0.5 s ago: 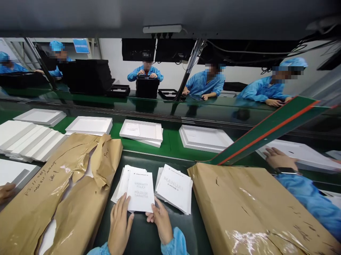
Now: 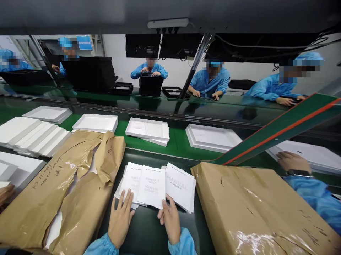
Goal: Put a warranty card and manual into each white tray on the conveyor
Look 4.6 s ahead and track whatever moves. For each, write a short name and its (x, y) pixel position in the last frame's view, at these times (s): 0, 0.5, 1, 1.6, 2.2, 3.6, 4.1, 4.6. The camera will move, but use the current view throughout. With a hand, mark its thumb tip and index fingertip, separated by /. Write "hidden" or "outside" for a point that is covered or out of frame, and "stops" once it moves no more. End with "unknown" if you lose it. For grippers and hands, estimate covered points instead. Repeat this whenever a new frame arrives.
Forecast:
white warranty card: (152, 187) (147, 185) (163, 182) (152, 194) (140, 208) hidden hidden hidden
white manual booklet: (180, 186) (180, 186) (180, 186) (180, 186) (183, 187) (159, 224) (162, 217) (168, 220)
left hand: (128, 207)/(134, 194) (127, 207)/(131, 193) (126, 207)/(131, 193) (132, 208)/(131, 193) (129, 207)/(128, 199) (145, 225)/(146, 210) unknown
right hand: (163, 198)/(161, 195) (158, 195)/(156, 197) (174, 204)/(175, 199) (168, 210)/(165, 211) (186, 203)/(186, 193) (169, 213)/(167, 201) (172, 214)/(164, 210) (178, 213)/(169, 207)

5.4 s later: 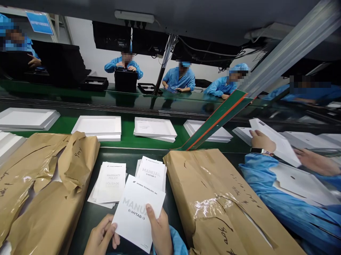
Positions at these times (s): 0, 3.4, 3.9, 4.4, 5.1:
white tray: (155, 127) (122, 126) (126, 126) stops
white warranty card: (111, 182) (111, 182) (111, 182) (118, 194) (115, 206)
left hand: (117, 222)/(119, 228) (101, 132)/(99, 133) (100, 129)/(98, 130) (119, 218)/(128, 193) (106, 209)/(101, 194)

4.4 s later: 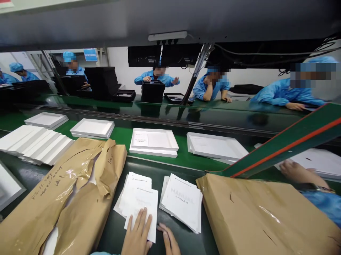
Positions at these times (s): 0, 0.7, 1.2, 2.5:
white warranty card: (143, 212) (142, 228) (142, 241) hidden
white manual booklet: (183, 200) (183, 200) (187, 204) (153, 233)
left hand: (143, 242)/(153, 214) (131, 226)/(126, 208) (134, 232)/(131, 222) (142, 232)/(139, 215)
right hand: (163, 229)/(157, 225) (153, 247)/(150, 250) (181, 224)/(178, 209) (181, 242)/(185, 225)

